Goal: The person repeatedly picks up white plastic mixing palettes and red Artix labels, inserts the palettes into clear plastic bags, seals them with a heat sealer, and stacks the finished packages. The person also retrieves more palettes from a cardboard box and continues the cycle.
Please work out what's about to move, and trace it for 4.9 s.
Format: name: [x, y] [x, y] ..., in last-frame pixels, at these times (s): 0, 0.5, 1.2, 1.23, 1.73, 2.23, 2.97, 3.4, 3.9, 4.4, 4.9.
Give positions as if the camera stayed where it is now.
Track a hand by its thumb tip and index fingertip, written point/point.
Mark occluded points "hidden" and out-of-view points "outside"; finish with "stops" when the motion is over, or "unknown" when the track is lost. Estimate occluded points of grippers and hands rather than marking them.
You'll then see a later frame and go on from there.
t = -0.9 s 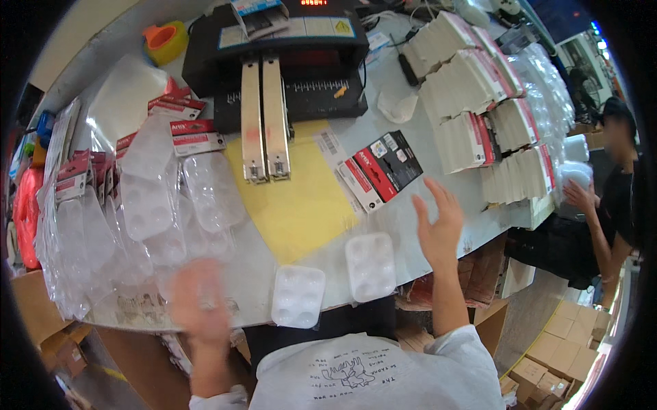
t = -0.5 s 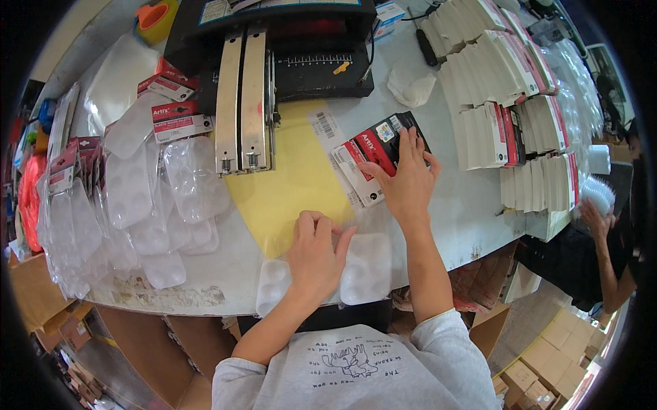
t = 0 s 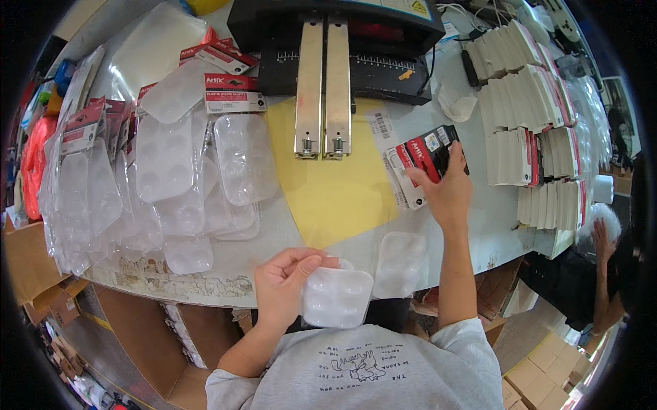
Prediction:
white palette in clear bag: [337, 297] [335, 283] [340, 282] [340, 287] [332, 279] [317, 270] [305, 246] [216, 163] [269, 148] stops
white palette in clear bag: hidden [319, 307] [319, 307] [319, 307] [319, 307] [319, 307] [319, 307] [319, 307] [323, 288] [325, 287] [320, 271]
red Artix label card: [425, 164] [429, 163] [417, 232] [390, 241] [355, 222] [322, 201] [306, 170] [189, 98] [228, 101] stops
red Artix label card: hidden hidden [438, 153] [438, 153] [438, 153] [438, 153] [438, 153] [437, 158] [437, 173] [341, 240] [319, 213]
left hand: [309, 252]/[320, 253] [310, 251]/[328, 246] [324, 255]/[330, 241] [327, 255]/[332, 243] [325, 249]/[326, 250] [280, 232]/[289, 238] [267, 184]/[274, 199] [284, 237]/[258, 219] [316, 267]/[317, 257] [325, 263]/[327, 264] [284, 238]/[296, 242]
right hand: [412, 168]/[451, 146] [412, 174]/[452, 142] [417, 235]/[423, 199] [397, 242]/[404, 208] [353, 239]/[364, 215] [373, 235]/[370, 242] [402, 156]/[408, 150] [415, 187]/[459, 137] [417, 190]/[444, 158] [348, 259]/[356, 235] [366, 239]/[364, 245]

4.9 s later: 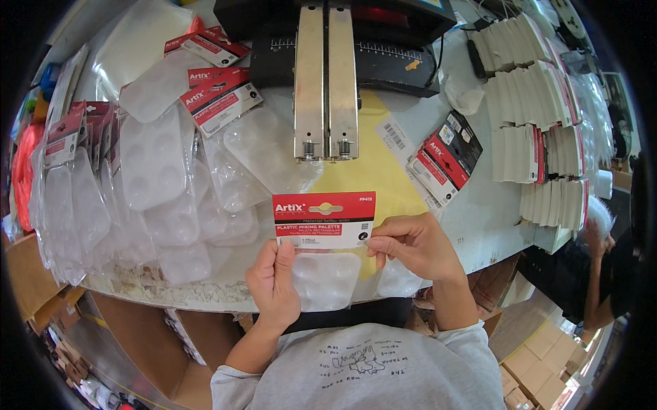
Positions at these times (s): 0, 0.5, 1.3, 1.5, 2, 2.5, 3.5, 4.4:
white palette in clear bag: [324, 280] [319, 256] [315, 219] [312, 216] [218, 226] [281, 231] [281, 231] hidden
white palette in clear bag: [400, 279] [400, 279] [400, 279] [400, 279] [400, 279] [368, 287] [331, 278] [315, 233]
red Artix label card: [323, 220] [310, 190] [313, 141] [312, 139] [189, 162] [266, 182] stops
red Artix label card: [446, 158] [446, 158] [446, 158] [446, 158] [440, 154] [450, 168] [336, 214] [300, 149]
left hand: [285, 244]/[297, 246] [270, 203]/[282, 213] [271, 160]/[278, 181] [271, 163]/[277, 182] [358, 238]/[324, 210] [361, 246]/[359, 238] [289, 238]/[299, 245] [286, 181]/[277, 176]
right hand: [371, 243]/[369, 248] [365, 209]/[360, 216] [360, 164]/[351, 172] [358, 166]/[352, 170] [415, 176]/[462, 130] [435, 183]/[457, 155] [379, 245]/[380, 251] [349, 173]/[344, 186]

